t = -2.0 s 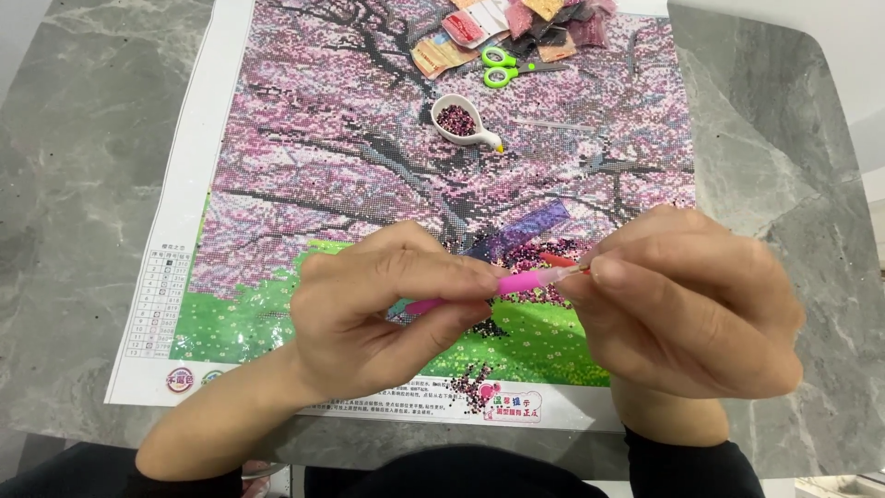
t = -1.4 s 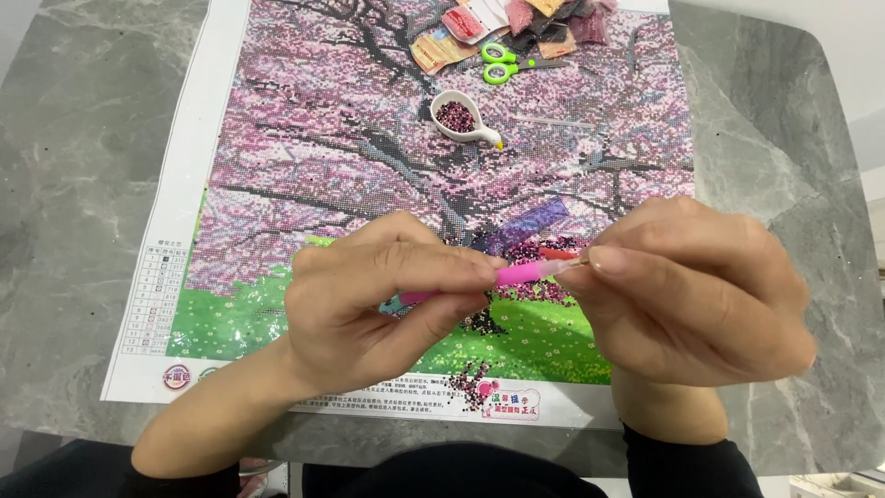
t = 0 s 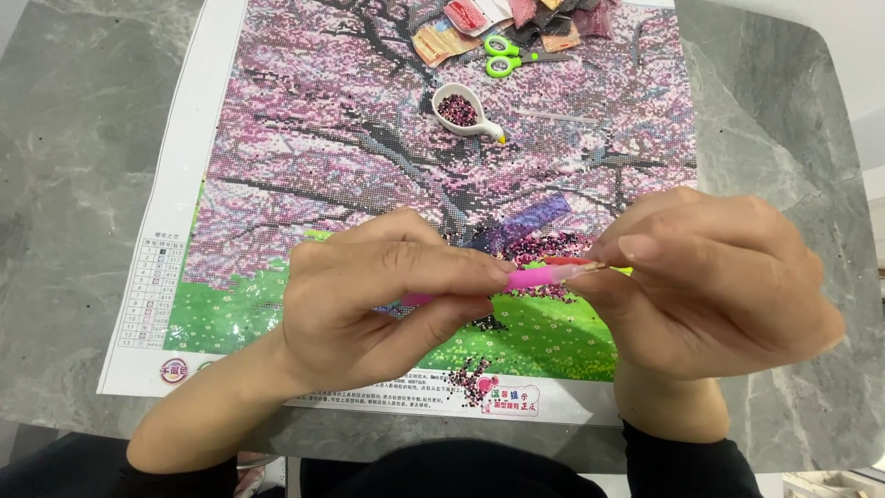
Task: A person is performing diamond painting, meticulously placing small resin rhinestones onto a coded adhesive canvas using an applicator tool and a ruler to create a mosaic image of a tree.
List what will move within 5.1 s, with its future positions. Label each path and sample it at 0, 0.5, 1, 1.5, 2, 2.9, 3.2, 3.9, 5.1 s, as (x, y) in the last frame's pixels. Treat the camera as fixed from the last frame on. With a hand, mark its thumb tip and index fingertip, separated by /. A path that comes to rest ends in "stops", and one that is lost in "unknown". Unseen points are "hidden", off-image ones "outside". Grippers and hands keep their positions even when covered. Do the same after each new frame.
pink applicator pen: (492, 282) (494, 281) (491, 280) (466, 274) (463, 278) (385, 256) (376, 268) (337, 263) (381, 243)
red wax square: (568, 261) (568, 257) (568, 258) (593, 251) (644, 234) (595, 261) (590, 265) (558, 302) (519, 310)
left hand: (491, 301)/(495, 272) (492, 298)/(498, 268) (492, 300)/(494, 269) (468, 272)/(469, 258) (461, 277)/(466, 264) (394, 256)/(337, 234) (394, 275)/(347, 265) (355, 275)/(215, 199) (403, 268)/(327, 150)
right hand: (577, 266)/(639, 239) (566, 261)/(624, 243) (567, 260)/(624, 232) (604, 242)/(645, 206) (677, 227)/(676, 195) (572, 270)/(613, 274) (555, 261)/(601, 265) (542, 307)/(570, 302) (513, 321)/(522, 306)

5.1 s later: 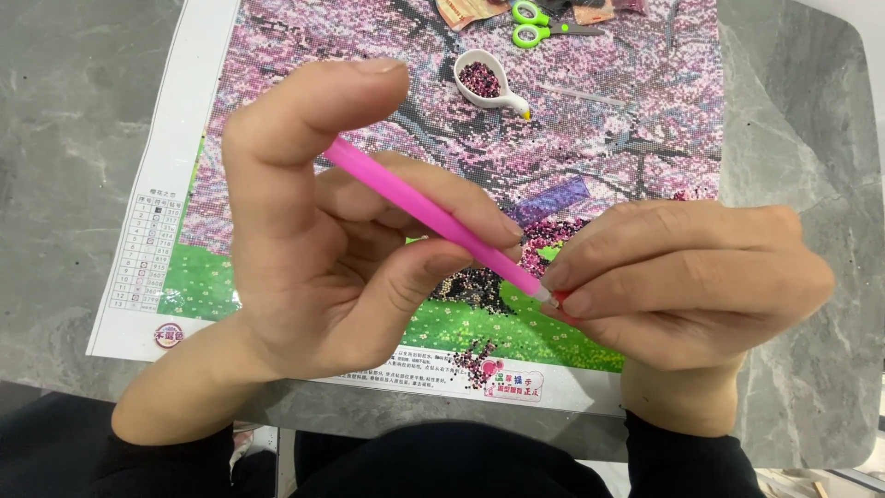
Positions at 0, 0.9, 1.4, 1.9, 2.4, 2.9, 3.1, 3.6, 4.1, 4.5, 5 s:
pink applicator pen: (436, 219) (427, 214) (427, 218) (434, 225) (444, 232) (446, 234) (455, 238) (451, 241) (447, 242) (464, 232) (552, 213)
red wax square: (566, 302) (576, 303) (613, 311) (581, 331) (576, 334) (574, 333) (571, 337) (576, 346) (692, 329) (643, 215) (617, 219)
left hand: (456, 248)/(384, 103) (458, 243)/(360, 80) (457, 245)/(370, 131) (456, 253)/(395, 97) (466, 261)/(405, 104) (476, 266)/(415, 115) (483, 276)/(437, 119) (479, 275)/(428, 117) (483, 277)/(425, 130) (492, 265)/(454, 132) (565, 226)/(570, 152)
right hand: (559, 313)/(568, 297) (558, 302)/(580, 297) (584, 315)/(606, 306) (574, 332)/(576, 318) (563, 327)/(570, 315) (561, 332)/(568, 319) (560, 334)/(566, 321) (557, 344)/(580, 335) (645, 315)/(693, 323) (608, 199)/(640, 191) (606, 211)/(622, 210)

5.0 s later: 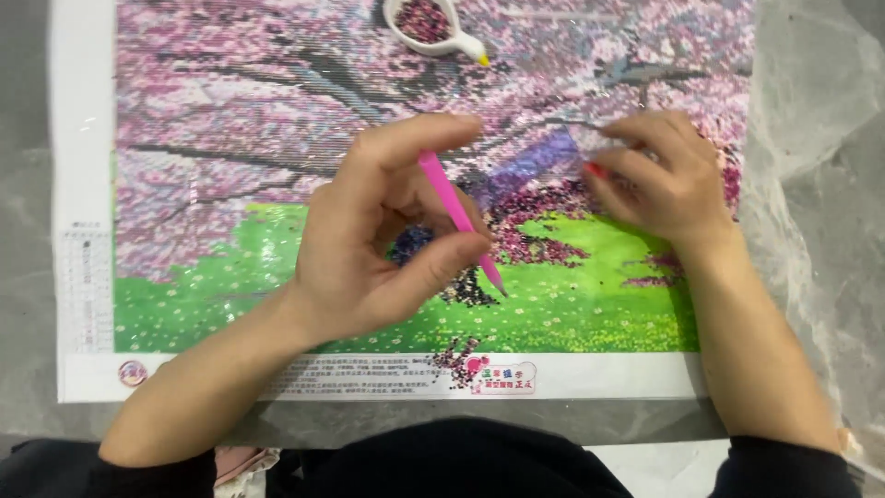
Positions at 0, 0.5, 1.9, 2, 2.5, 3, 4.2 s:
pink applicator pen: (463, 221) (478, 189) (489, 205) (489, 206) (490, 206) (490, 208) (483, 198)
red wax square: (596, 170) (579, 165) (568, 200) (556, 251) (542, 259) stops
left hand: (488, 231)/(469, 135) (486, 195)/(458, 112) (501, 216)/(491, 174) (501, 217)/(490, 175) (501, 216)/(490, 174) (498, 215)/(487, 174) (494, 201)/(479, 164)
right hand: (582, 162)/(600, 158) (569, 155)/(574, 146) (557, 193)/(557, 190) (540, 243)/(534, 231) (531, 254)/(514, 241) stops

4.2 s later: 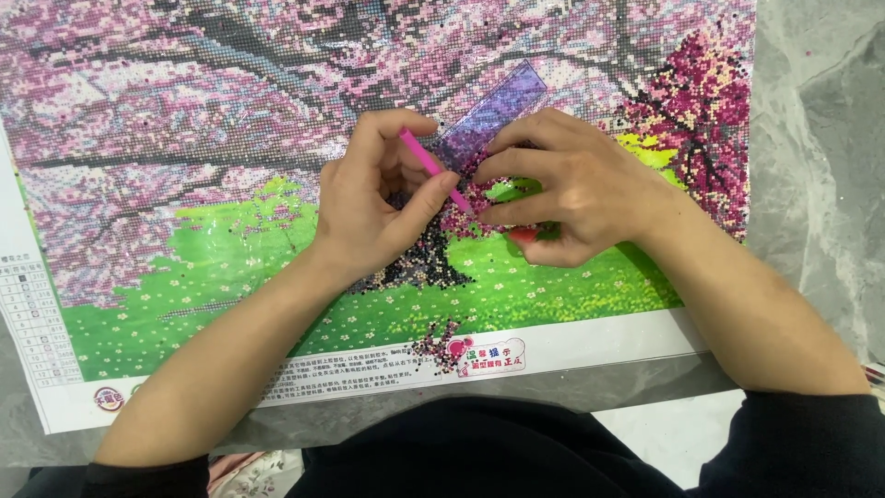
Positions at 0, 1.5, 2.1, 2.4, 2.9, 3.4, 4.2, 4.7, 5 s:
pink applicator pen: (440, 174) (450, 175) (449, 175) (443, 171) (441, 169) (437, 165) (435, 171) (458, 282) (465, 301)
left hand: (454, 175)/(428, 133) (462, 181)/(438, 137) (463, 183)/(441, 138) (455, 173)/(432, 132) (453, 172)/(431, 130) (451, 169)/(427, 127) (451, 172)/(427, 128) (468, 311)/(473, 294) (463, 325)/(480, 308)

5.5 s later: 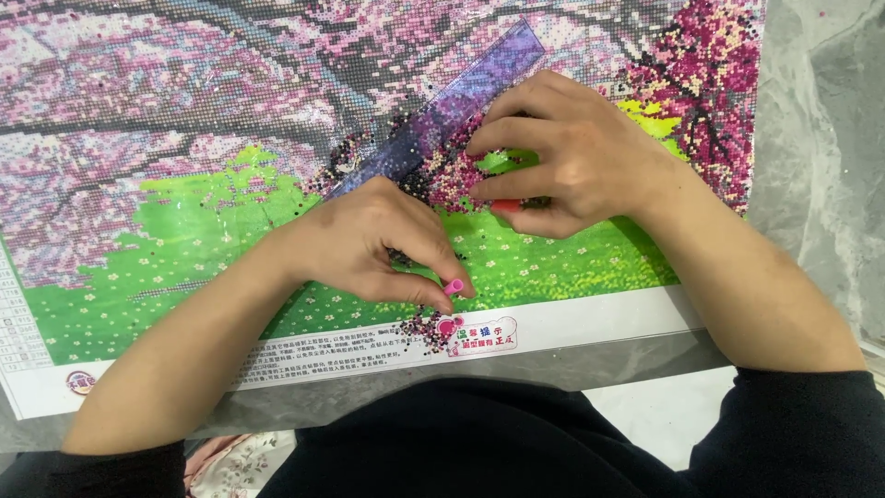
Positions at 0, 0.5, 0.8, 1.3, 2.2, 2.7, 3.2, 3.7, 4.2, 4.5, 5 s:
pink applicator pen: (454, 288) (454, 293) (434, 299) (427, 299) (424, 230) (416, 151) (432, 162) (433, 161) (435, 162) (434, 160) (424, 151)
red wax square: (506, 206) (506, 207) (506, 208) (508, 207) (509, 200) (514, 189) (512, 191) (512, 196) (510, 211) stops
left hand: (450, 315)/(470, 295) (449, 323)/(472, 303) (425, 331)/(443, 313) (416, 325)/(436, 306) (434, 251)/(436, 231) (434, 159)/(424, 149) (454, 174)/(440, 164) (455, 174)/(442, 165) (456, 174)/(442, 165) (454, 174)/(440, 165) (442, 155)/(429, 153)
right hand: (492, 200)/(473, 193) (491, 203)/(474, 193) (488, 208)/(474, 195) (493, 206)/(476, 193) (491, 196)/(472, 178) (497, 184)/(477, 171) (493, 188)/(482, 174) (495, 191)/(484, 181) (493, 210)/(475, 194) stops

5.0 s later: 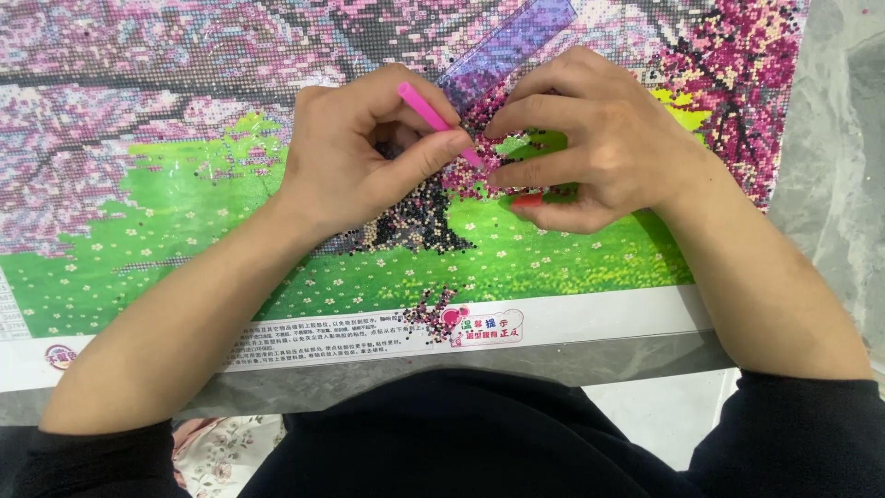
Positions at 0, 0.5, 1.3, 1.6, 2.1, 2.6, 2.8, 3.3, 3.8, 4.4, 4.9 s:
pink applicator pen: (444, 130) (471, 275) (496, 309) stops
red wax square: (526, 202) (527, 205) (524, 206) (524, 207) (523, 206) (524, 207) (537, 195) (527, 209) (526, 204) (610, 197) (563, 197)
translucent purple ruler: (456, 89) (456, 89) (456, 89) (456, 89) (456, 89) (456, 89) (456, 89) (456, 89) (400, 139) (430, 222) (461, 214)
left hand: (466, 135)/(451, 131) (499, 289)/(505, 286) (489, 295)/(526, 297) (414, 154)/(413, 91) (425, 161)/(427, 124) (423, 190)/(427, 127) (465, 218)/(490, 198) (425, 202)/(439, 197) (381, 166)/(362, 134) (409, 213)/(401, 203) (424, 179)/(447, 199)
right hand: (510, 200)/(491, 182) (510, 204)/(486, 180) (510, 203)/(499, 177) (509, 206)/(495, 180) (508, 205)/(493, 182) (507, 208)/(493, 185) (516, 199)/(497, 178) (510, 216)/(494, 191) (512, 212)/(488, 179) (582, 225)/(568, 203) (538, 231)/(567, 206)

